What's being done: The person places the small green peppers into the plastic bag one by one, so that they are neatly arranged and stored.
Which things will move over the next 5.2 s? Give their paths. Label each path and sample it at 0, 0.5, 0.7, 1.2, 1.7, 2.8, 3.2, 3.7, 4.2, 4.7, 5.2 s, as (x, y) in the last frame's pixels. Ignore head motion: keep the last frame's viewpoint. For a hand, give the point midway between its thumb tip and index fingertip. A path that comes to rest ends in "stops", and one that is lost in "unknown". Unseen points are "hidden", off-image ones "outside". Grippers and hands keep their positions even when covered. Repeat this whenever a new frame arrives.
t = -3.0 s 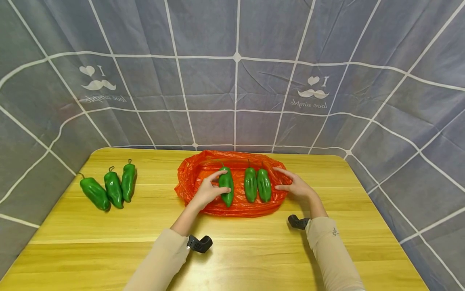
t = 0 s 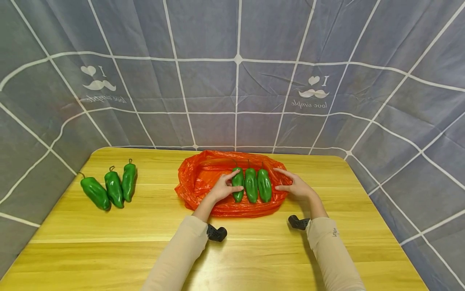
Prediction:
left hand: (238, 179) (233, 174) (228, 173) (204, 172) (170, 171) (88, 176) (83, 181) (83, 185) (88, 186) stops

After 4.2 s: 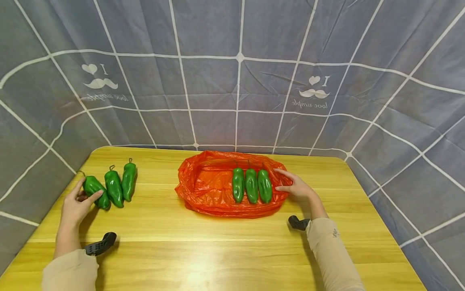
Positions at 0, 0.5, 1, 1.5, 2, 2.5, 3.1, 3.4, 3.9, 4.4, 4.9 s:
green pepper: (96, 192) (97, 192) (96, 190) (95, 191) (94, 191) (91, 191) (97, 187) (112, 182) (143, 176) (170, 172) (199, 176)
left hand: (88, 185) (89, 183) (88, 183) (88, 184) (87, 184) (83, 185) (89, 181) (105, 177) (137, 169) (166, 167) (197, 171)

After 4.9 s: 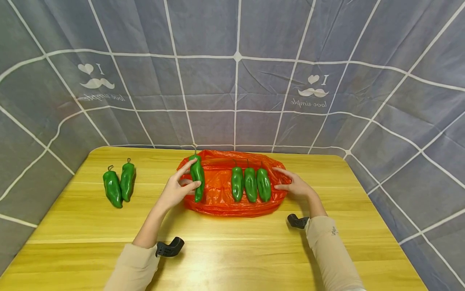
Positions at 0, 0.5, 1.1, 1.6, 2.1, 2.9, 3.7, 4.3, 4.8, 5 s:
green pepper: (198, 177) (216, 183) (225, 186) (225, 183) stops
left hand: (196, 171) (215, 177) (224, 179) (225, 176) (227, 176) (226, 176) (227, 177) (220, 174) (188, 170) (174, 170)

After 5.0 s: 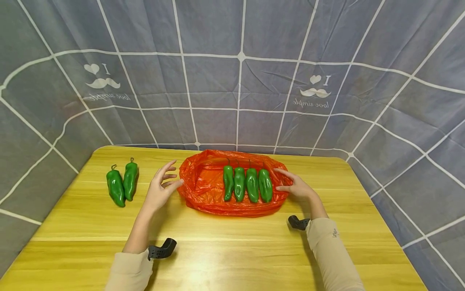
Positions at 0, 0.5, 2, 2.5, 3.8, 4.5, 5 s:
green pepper: (116, 188) (116, 188) (116, 188) (116, 188) (115, 187) (114, 185) (126, 180)
left hand: (176, 170) (146, 172) (104, 176) (107, 178) (110, 179) (109, 179) (122, 174)

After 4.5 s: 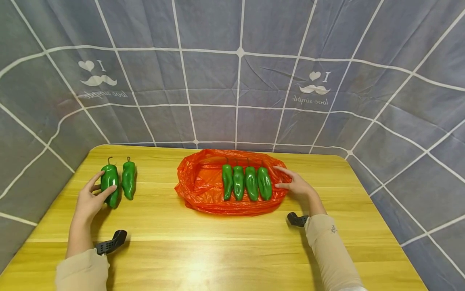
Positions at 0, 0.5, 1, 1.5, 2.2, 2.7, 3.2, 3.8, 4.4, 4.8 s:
green pepper: (110, 185) (123, 180) (145, 175) (169, 173) (198, 181) (210, 184) (214, 182) stops
left hand: (105, 179) (118, 173) (142, 169) (166, 168) (197, 176) (211, 177) (215, 175) stops

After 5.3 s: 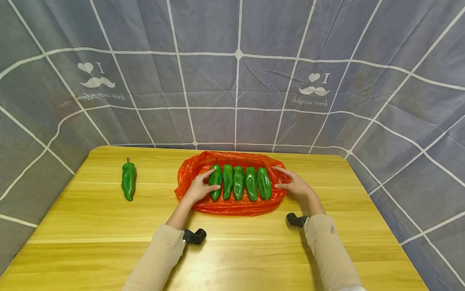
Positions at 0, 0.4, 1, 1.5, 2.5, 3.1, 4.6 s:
left hand: (215, 178) (215, 178) (210, 176) (192, 167) (133, 161) (120, 169) (133, 173)

